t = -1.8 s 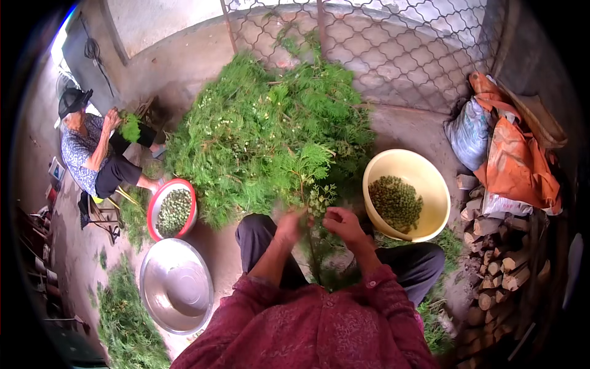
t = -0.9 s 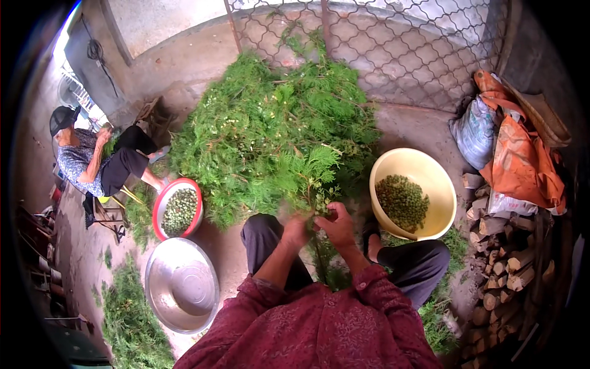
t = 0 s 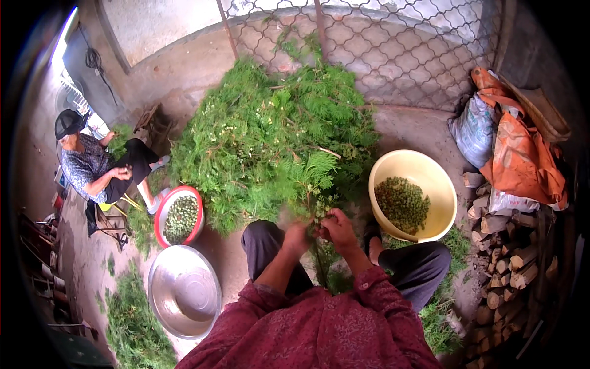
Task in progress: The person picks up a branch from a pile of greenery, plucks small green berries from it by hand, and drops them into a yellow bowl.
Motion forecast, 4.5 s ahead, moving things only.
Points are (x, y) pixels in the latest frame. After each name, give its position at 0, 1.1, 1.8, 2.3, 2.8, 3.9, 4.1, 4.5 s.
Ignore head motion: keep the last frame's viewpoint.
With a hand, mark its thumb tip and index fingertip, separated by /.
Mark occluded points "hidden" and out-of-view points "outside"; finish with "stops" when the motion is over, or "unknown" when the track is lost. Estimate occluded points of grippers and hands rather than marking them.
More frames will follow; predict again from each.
right hand: (325, 221)/(325, 215) (342, 222)/(338, 222) (335, 212)/(337, 213) (339, 209)/(340, 210) (361, 210)/(360, 212) (373, 201)/(377, 199) (430, 172)/(439, 165) (383, 196)/(385, 187)

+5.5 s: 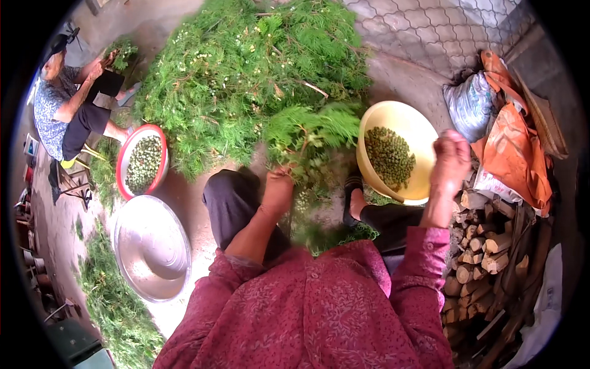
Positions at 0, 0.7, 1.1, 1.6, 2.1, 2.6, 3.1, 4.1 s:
leafy green branch with berries: (305, 150) (253, 132) (150, 128) (138, 148) (141, 142) (145, 140) (140, 152) (148, 145)
left hand: (296, 176)/(294, 169) (256, 151)/(256, 147) (159, 132)/(166, 128) (143, 146)/(151, 143) (150, 147)/(156, 146) (150, 146)/(158, 145) (139, 153)/(147, 154) (145, 146)/(153, 148)
right hand: (447, 135)/(448, 134) (441, 179)/(437, 179) (446, 180)/(441, 178) (445, 177)/(441, 173) (446, 178)/(441, 174) (463, 201)/(457, 191) (395, 230)/(392, 229) (337, 215)/(336, 212)

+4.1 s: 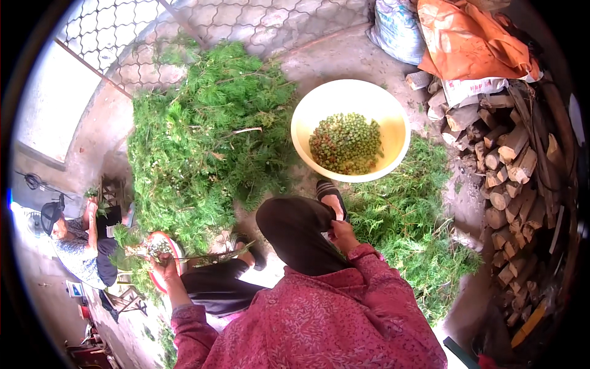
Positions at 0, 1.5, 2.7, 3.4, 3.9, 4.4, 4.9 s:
left hand: (149, 255)/(154, 253) (150, 249)/(154, 246) (152, 241)/(157, 237) stops
right hand: (330, 222)/(328, 221) (310, 205)/(322, 207) (309, 204)/(319, 212) (305, 206)/(321, 209) (306, 207)/(322, 209) (312, 206)/(324, 207) (305, 205)/(317, 212)

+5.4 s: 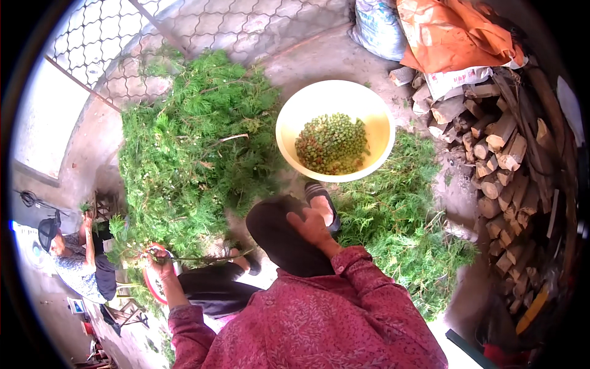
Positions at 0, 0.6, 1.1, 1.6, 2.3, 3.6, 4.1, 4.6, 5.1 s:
leafy green branch with berries: (145, 255) (147, 246) (155, 219) (152, 222) (189, 202) (202, 197) (197, 201) (199, 205) (203, 201)
left hand: (146, 251)/(150, 247) (147, 250)/(151, 245) (167, 234)/(167, 231) (166, 236)/(165, 231) (195, 217)/(194, 214) (208, 219)/(208, 215) stops
right hand: (290, 217)/(299, 219) (334, 207)/(336, 211) (197, 288)/(175, 278) outside/(111, 358) (303, 205)/(298, 190) (216, 212)/(223, 220) (211, 217)/(216, 224) (221, 237)/(220, 238) (222, 230)/(224, 234)

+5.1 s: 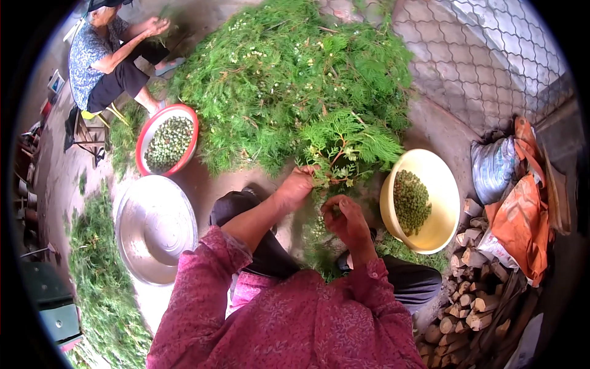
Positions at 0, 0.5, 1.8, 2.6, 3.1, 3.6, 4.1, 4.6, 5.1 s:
leafy green branch with berries: (338, 159) (345, 167) (344, 158) (348, 177) (351, 184) (359, 175) (351, 162) (353, 169) (358, 173)
handful of small green berries: (336, 212) (329, 204) (334, 214) (339, 207) (340, 209) (343, 223) (445, 195) hidden hidden
left hand: (326, 178)/(321, 173) (326, 185)/(329, 177) (323, 185)/(325, 175) (320, 190)/(324, 181) (329, 185)/(334, 184) (332, 193)/(341, 188) (333, 187)/(328, 185) (334, 194)/(333, 191) (339, 194)/(343, 189)
right hand: (338, 204)/(328, 205) (322, 201)/(327, 191) (337, 202)/(329, 212) (351, 187)/(338, 197) (347, 191)/(340, 195) (344, 210)/(338, 220) (439, 201)/(450, 193) (359, 185)/(367, 176) (362, 179)/(366, 174)

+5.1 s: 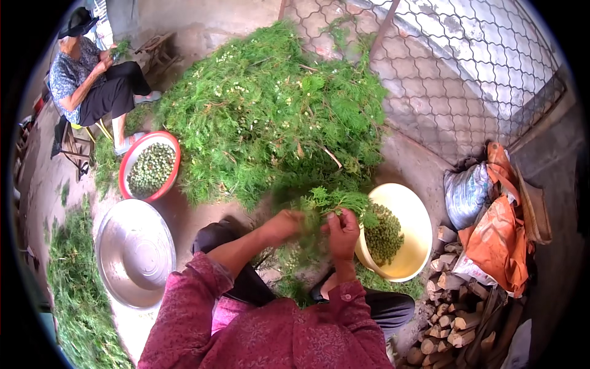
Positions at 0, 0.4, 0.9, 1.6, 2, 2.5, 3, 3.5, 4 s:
leafy green branch with berries: (328, 209) (331, 210) (322, 208) (301, 204) (311, 203) (309, 207) (312, 211) stops
left hand: (310, 229)/(313, 224) (309, 227)/(308, 226) (304, 216)/(311, 216) (306, 216)/(320, 206) (307, 218)/(318, 203) (305, 219)/(323, 208) (309, 225)/(329, 217) (310, 231)/(330, 225) (309, 233)/(329, 224)
right hand: (332, 214)/(336, 209) (378, 215)/(379, 213) (361, 228)/(357, 224) (327, 247)/(326, 243) (340, 248)/(336, 239) (323, 232)/(323, 224) (339, 231)/(330, 222) (343, 232)/(333, 226) (336, 237)/(331, 225)

